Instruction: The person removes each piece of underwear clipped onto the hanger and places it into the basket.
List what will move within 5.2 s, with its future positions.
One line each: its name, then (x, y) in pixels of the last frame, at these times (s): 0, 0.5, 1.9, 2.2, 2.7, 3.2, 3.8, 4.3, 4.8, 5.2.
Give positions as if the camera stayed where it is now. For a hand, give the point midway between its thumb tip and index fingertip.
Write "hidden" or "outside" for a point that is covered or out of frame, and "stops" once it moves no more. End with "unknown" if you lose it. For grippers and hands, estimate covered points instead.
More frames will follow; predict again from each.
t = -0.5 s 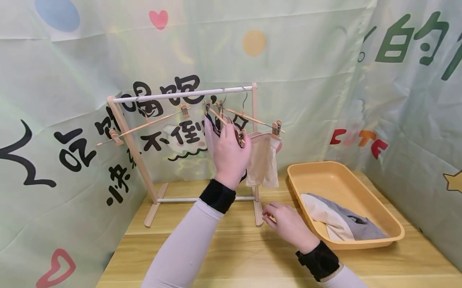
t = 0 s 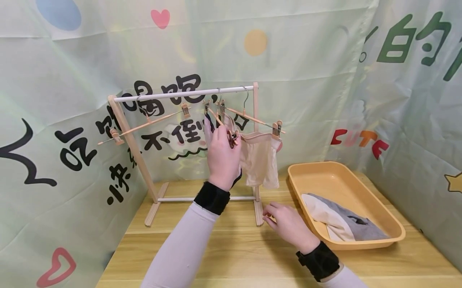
wooden clip hanger: (217, 121) (213, 122) (199, 118) (196, 116) (193, 118) (192, 123) (193, 134) (199, 144) (201, 153) (205, 157)
pink underwear with navy trim: (209, 140) (230, 170) (203, 141) (205, 155) (201, 154) (202, 156) (200, 165) (205, 175) (204, 182) (206, 186)
left hand: (238, 134) (230, 136) (200, 130) (195, 130) (190, 131) (187, 140) (183, 155) (179, 166) (175, 173) (173, 178)

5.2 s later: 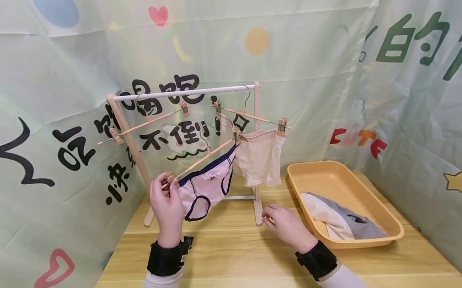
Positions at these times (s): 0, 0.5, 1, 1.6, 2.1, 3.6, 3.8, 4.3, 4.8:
wooden clip hanger: (207, 156) (210, 158) (212, 160) (226, 170) (235, 177) (242, 194) (243, 195) (242, 198) (240, 200)
pink underwear with navy trim: (208, 186) (210, 189) (212, 191) (226, 205) (232, 212) (233, 221) (234, 222) (233, 224) (235, 227)
left hand: (175, 178) (176, 181) (175, 182) (187, 183) (196, 184) (207, 188) (208, 189) (207, 191) (206, 195)
right hand: (267, 220) (267, 220) (267, 219) (274, 210) (286, 198) (284, 188) (283, 191) (280, 199) (280, 199)

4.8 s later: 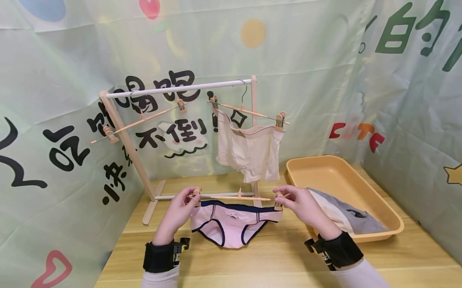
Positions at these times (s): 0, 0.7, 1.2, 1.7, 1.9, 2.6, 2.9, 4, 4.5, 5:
wooden clip hanger: (238, 198) (237, 200) (232, 207) (231, 214) stops
pink underwear with navy trim: (233, 225) (236, 227) (236, 229) (237, 232) stops
left hand: (204, 194) (217, 191) (239, 203) (243, 212) (244, 217) stops
right hand: (278, 196) (276, 198) (272, 203) (270, 206) (270, 207) (268, 205) (269, 209) stops

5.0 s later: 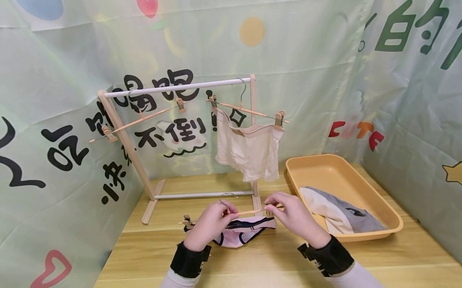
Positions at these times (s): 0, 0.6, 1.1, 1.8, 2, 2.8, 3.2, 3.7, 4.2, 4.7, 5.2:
wooden clip hanger: (230, 214) (230, 214) (230, 214) (230, 213) (231, 213) (238, 216) (243, 219) (246, 220) (253, 212) (255, 204) (255, 205)
pink underwear with navy trim: (235, 233) (245, 238) (244, 243) (244, 243) (244, 243) (245, 246) (246, 248) (247, 248) (242, 240) (238, 235) (238, 235)
left hand: (241, 217) (241, 216) (241, 215) (242, 215) (241, 214) (247, 217) (251, 219) (253, 220) (226, 197) (215, 195) (217, 193)
right hand: (269, 209) (269, 208) (267, 206) (270, 202) (271, 202) (254, 218) (252, 223) (253, 224) (258, 216) (261, 209) (262, 209)

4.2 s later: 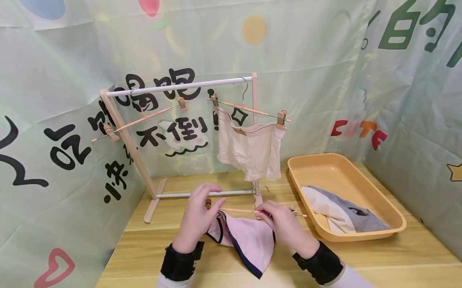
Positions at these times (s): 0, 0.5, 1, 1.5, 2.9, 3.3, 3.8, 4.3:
left hand: (228, 196) (216, 194) (219, 193) stops
right hand: (259, 215) (263, 208) stops

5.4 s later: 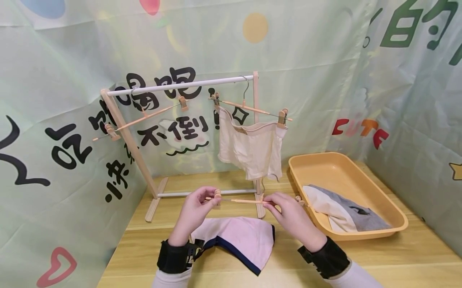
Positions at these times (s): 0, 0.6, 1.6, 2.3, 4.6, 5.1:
wooden clip hanger: (260, 202) (259, 203) (223, 183) (201, 169) (169, 134) (157, 125)
left hand: (223, 197) (221, 195) (182, 184) (163, 181) (130, 154) (117, 142)
right hand: (268, 206) (268, 206) (275, 198) (274, 199) unknown

